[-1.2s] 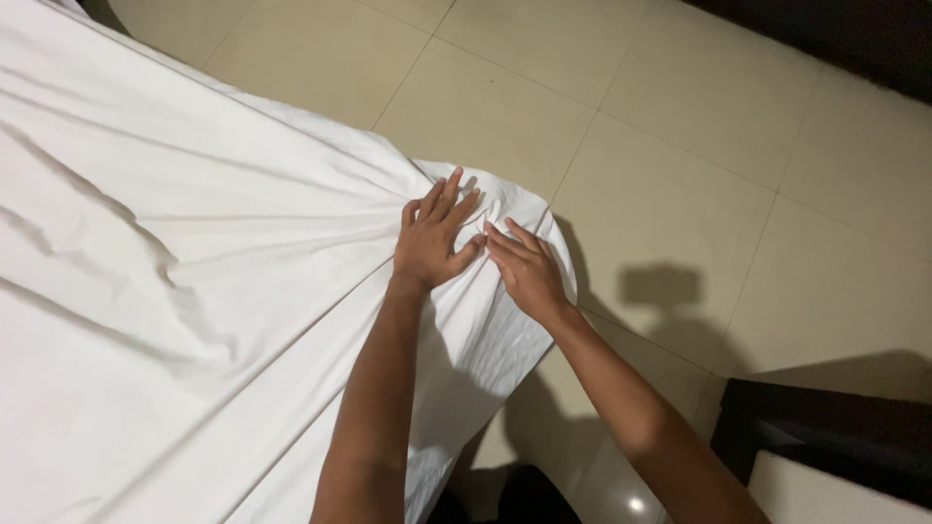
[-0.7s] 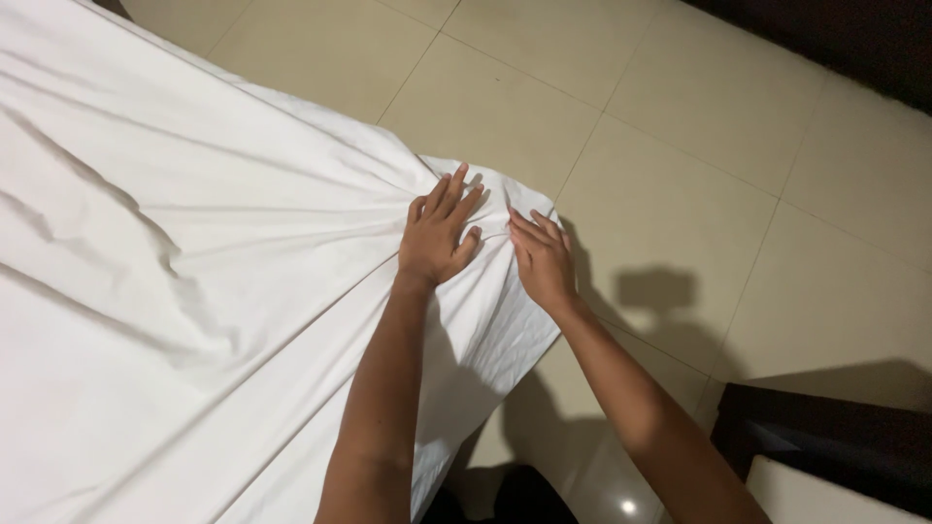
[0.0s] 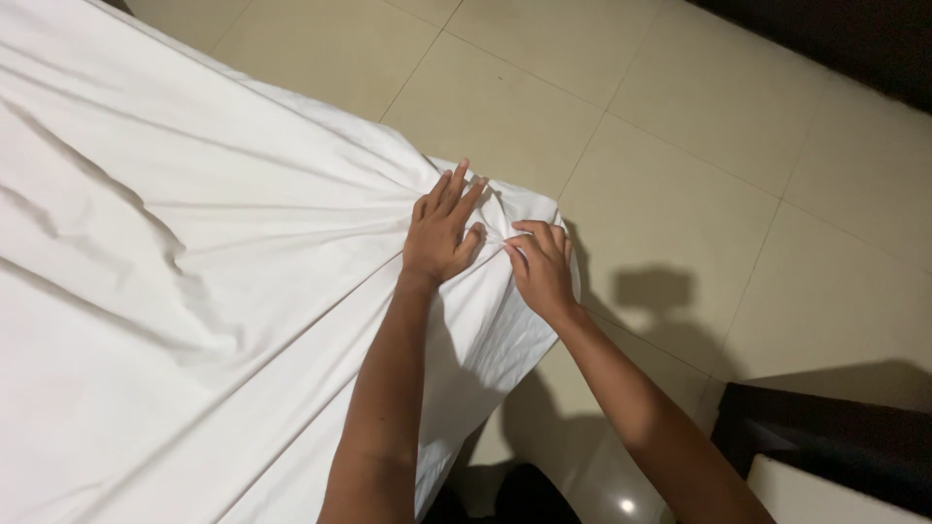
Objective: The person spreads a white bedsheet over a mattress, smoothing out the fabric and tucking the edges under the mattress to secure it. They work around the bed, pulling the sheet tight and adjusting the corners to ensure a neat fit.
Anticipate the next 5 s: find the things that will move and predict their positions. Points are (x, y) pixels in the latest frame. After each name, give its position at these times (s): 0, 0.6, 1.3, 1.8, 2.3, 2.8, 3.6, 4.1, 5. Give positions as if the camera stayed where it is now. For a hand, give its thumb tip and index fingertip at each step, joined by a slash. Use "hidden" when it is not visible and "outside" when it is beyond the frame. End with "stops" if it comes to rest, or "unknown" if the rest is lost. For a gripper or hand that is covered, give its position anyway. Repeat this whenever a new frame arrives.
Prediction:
white bedsheet: (208, 272) (203, 269) (109, 320) (125, 333) (157, 345) (145, 365) (114, 367) (128, 379) (119, 390)
left hand: (478, 230)/(482, 182) (459, 218)/(459, 170) (391, 298)/(368, 260) (385, 303)/(363, 266) (382, 302)/(377, 294) (406, 326)/(381, 293) (245, 391)/(232, 364) (233, 441)/(232, 420) outside/(113, 519)
right hand: (506, 253)/(508, 247) (486, 247)/(484, 218) (431, 269)/(428, 222) (421, 284)/(418, 232) (399, 293)/(377, 265) (425, 310)/(411, 291) (280, 381)/(257, 354) (279, 408)/(266, 401) (178, 521)/(125, 483)

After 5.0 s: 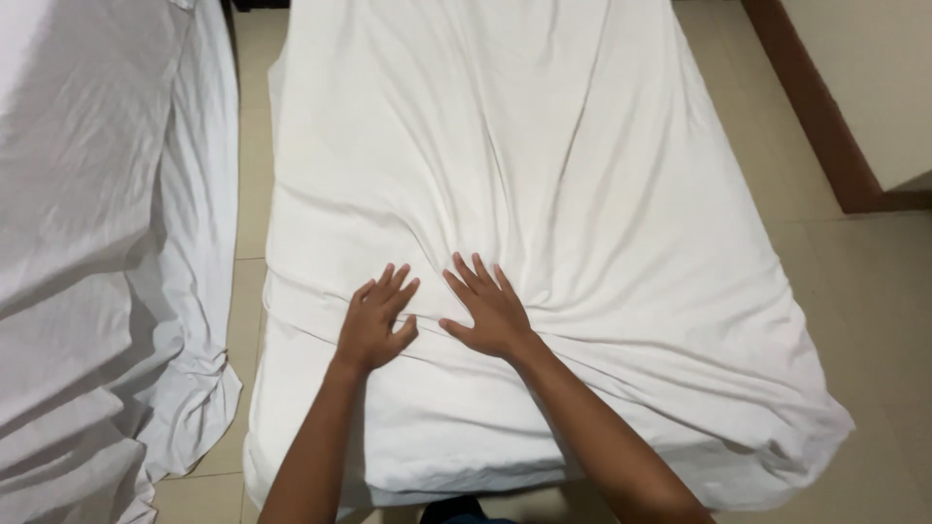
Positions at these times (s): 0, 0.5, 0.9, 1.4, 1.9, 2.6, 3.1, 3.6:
white bedsheet: (510, 226) (507, 236) (511, 241) (506, 248) (500, 249) (502, 264) (494, 293) (477, 332)
left hand: (413, 323)/(416, 283) (416, 322)/(410, 292) (424, 334)/(410, 286) (421, 329)/(410, 289) (416, 323)/(405, 288) (407, 334)/(412, 290) (399, 343)/(404, 326) (340, 408)/(320, 364)
right hand: (443, 325)/(447, 273) (447, 314)/(436, 284) (431, 349)/(420, 321) (429, 352)/(420, 324) (421, 367)/(428, 308) (435, 349)/(426, 315) (442, 362)/(430, 342) (407, 436)/(405, 388)

